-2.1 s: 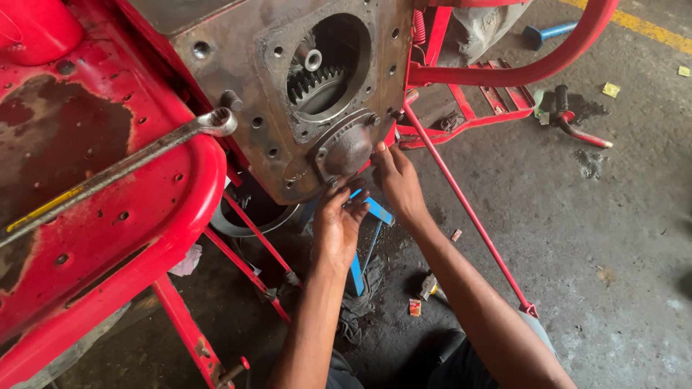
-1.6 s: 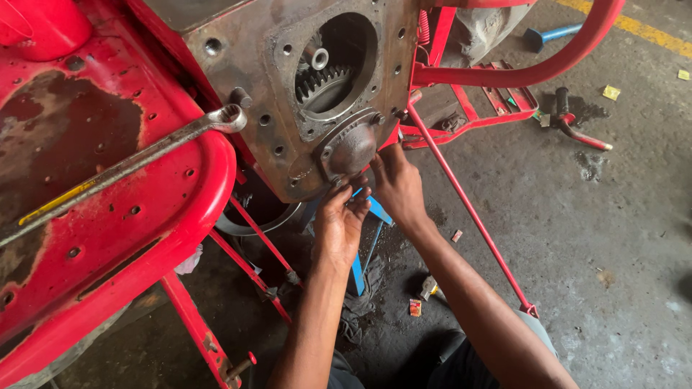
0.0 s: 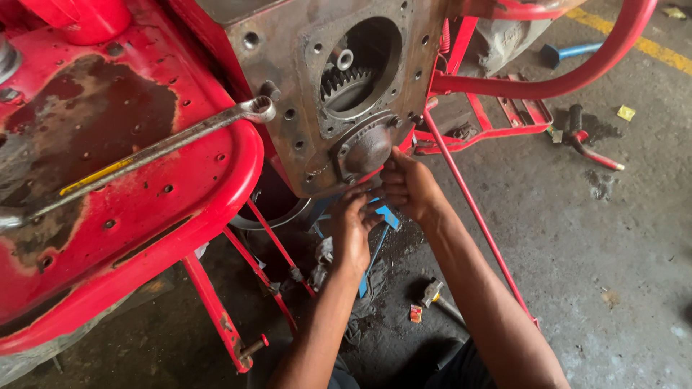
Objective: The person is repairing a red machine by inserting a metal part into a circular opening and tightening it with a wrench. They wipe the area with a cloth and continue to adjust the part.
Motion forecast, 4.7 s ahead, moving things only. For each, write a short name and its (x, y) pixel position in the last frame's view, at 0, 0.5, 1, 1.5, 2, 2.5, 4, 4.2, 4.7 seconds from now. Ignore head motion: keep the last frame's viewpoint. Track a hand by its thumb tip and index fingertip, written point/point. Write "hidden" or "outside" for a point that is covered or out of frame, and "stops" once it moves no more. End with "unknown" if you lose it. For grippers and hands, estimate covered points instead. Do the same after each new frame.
left hand: (358, 197)/(364, 189) (265, 162)/(276, 149) (405, 42)/(408, 32) outside outside outside outside outside (327, 1)/outside
right hand: (393, 145)/(389, 168) (283, 182)/(277, 162) (424, 33)/(426, 18) outside outside outside outside outside outside

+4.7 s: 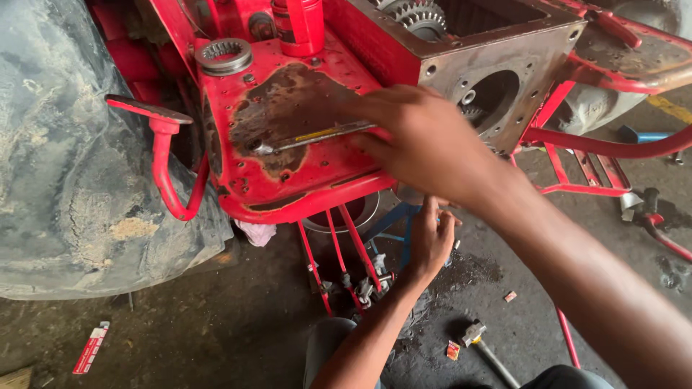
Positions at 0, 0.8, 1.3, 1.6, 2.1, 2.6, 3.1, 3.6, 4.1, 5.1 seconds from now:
ring wrench with yellow label: (330, 133) (503, 301) (489, 309) (418, 305) (390, 309) (413, 332) (396, 376) outside (411, 388) (434, 382)
pink cloth: (256, 231) (256, 231) (256, 231) (256, 231) (265, 246) (284, 276) (349, 378) (398, 355) (388, 378) (408, 370)
left hand: (446, 210)/(447, 191) (456, 275)/(465, 274) (399, 295)/(394, 280) (341, 283)/(331, 285) (218, 250)/(215, 253) (211, 264)/(208, 261) (352, 327)/(358, 306) (392, 324)/(406, 325) (392, 351)/(388, 342) (405, 351)/(408, 341)
right hand: (353, 144)/(342, 104) (500, 291)/(481, 288) (481, 299)/(469, 304) (411, 296)/(400, 293) (380, 298)/(373, 296) (408, 322)/(400, 319) (388, 369)/(378, 361) outside/(389, 383) outside/(405, 388) outside/(415, 384)

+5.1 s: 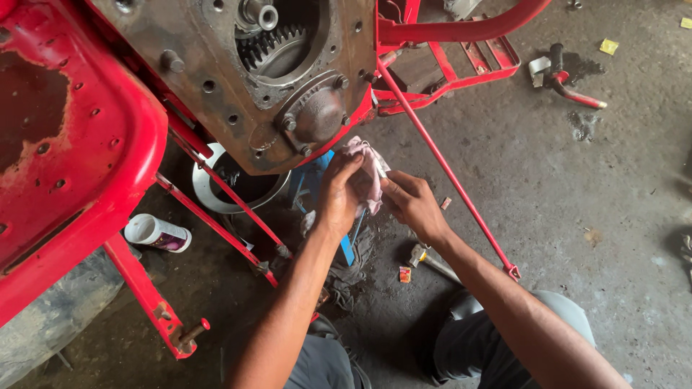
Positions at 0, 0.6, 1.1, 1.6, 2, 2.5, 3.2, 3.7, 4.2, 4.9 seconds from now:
ring wrench with yellow label: (389, 176) (405, 181) (391, 191) (378, 200) (376, 216) (390, 164) (450, 156) (409, 144) (378, 212) (371, 220)
pink cloth: (364, 175) (381, 170) (384, 179) (394, 178) (408, 201) (416, 165) (438, 178) (403, 181) (361, 267) (357, 254)
metal-handled hammer: (435, 265) (435, 265) (435, 265) (435, 265) (435, 265) (435, 265) (435, 265) (435, 265) (435, 265) (496, 322)
left hand: (356, 158)/(357, 152) (389, 174)/(384, 147) (377, 165)/(384, 167) (376, 161)/(388, 158) (390, 189)/(400, 179) (398, 167)/(403, 173) (438, 171)/(440, 190) (407, 169)/(418, 170) (368, 226)/(365, 222) (389, 234)/(383, 236)
right hand: (383, 182)/(376, 189) (405, 190)/(402, 184) (395, 188)/(394, 175) (423, 163)/(419, 158) (383, 172)/(384, 158) (452, 121)/(429, 121) (455, 132)/(444, 140) (413, 184)/(409, 182) (533, 272)/(533, 265) (465, 364)/(471, 373)

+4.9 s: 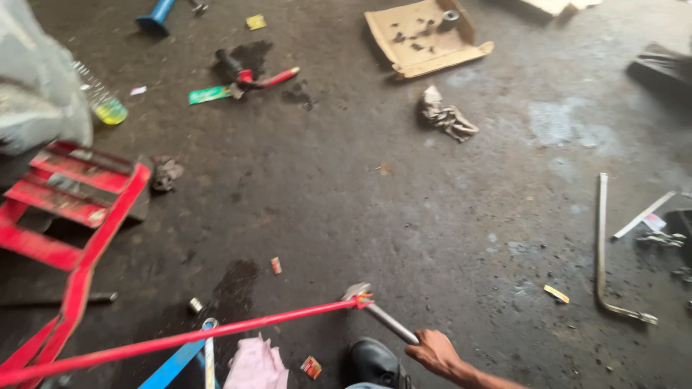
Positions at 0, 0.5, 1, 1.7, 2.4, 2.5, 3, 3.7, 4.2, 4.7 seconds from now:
ring wrench with yellow label: (210, 367) (230, 345) (259, 358) (258, 384) outside outside outside outside (217, 385) outside
pink cloth: (256, 366) (275, 365) (294, 363) (305, 388) outside outside outside outside outside outside
metal-handled hammer: (387, 319) (498, 216) (408, 295) (369, 377) outside stops
left hand: (241, 356)/(241, 358) (262, 336)/(264, 339) (267, 345)/(272, 345) outside outside outside outside outside outside outside
right hand: (411, 348)/(421, 346) (478, 244)/(484, 256) (422, 324)/(429, 321) (288, 381)/outside outside outside outside outside (179, 364)/(182, 373) outside

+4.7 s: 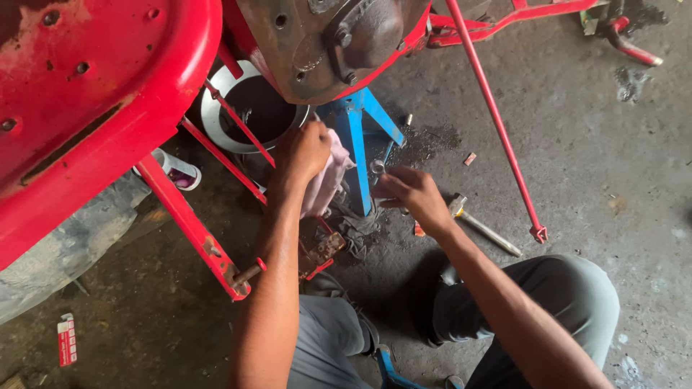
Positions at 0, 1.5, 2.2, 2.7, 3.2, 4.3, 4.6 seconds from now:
ring wrench with yellow label: (382, 182) (413, 58) (409, 95) (417, 67) (416, 70) (402, 110) (408, 83)
pink cloth: (328, 175) hidden (342, 212) stops
left hand: (325, 132)/(322, 134) (351, 80)/(357, 79) (380, 99)/(377, 98) (345, 85)/(350, 84) (345, 84)/(338, 50) (358, 45)/(363, 19) (361, 39)/(362, 10)
right hand: (391, 177)/(384, 176) (409, 50)/(408, 64) (412, 45)/(400, 60) (411, 46)/(405, 54) (414, 48)/(409, 61) (423, 51)/(406, 70) (422, 38)/(404, 55)

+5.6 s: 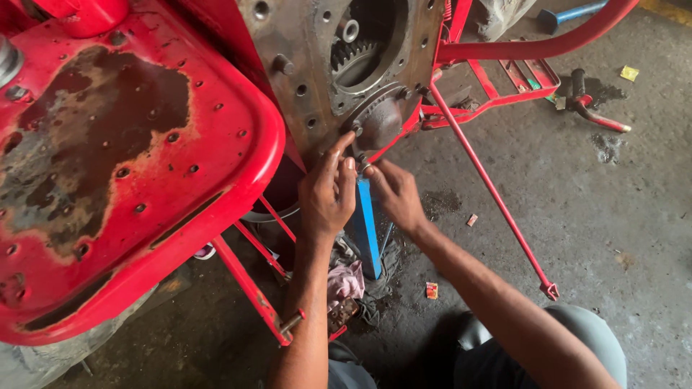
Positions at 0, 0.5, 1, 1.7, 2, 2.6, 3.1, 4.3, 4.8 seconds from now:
ring wrench with yellow label: (370, 173) (373, 196) (363, 172) (368, 193) (395, 152) (396, 168) (381, 169) (387, 160) (429, 120)
left hand: (348, 157)/(350, 133) (337, 158)/(341, 138) (346, 157)/(345, 132) (343, 154)/(344, 128) (344, 155)/(346, 131) (343, 153)/(347, 127) (346, 155)/(348, 129) (369, 159)/(370, 162) (363, 150)/(360, 150)
right hand: (372, 169)/(375, 180) (379, 167)/(367, 179) (374, 161)/(357, 170) (376, 162)/(364, 182) (370, 156)/(383, 161) (367, 166)/(375, 170) (375, 160)/(372, 173) (393, 156)/(395, 164) (450, 98)/(438, 99)

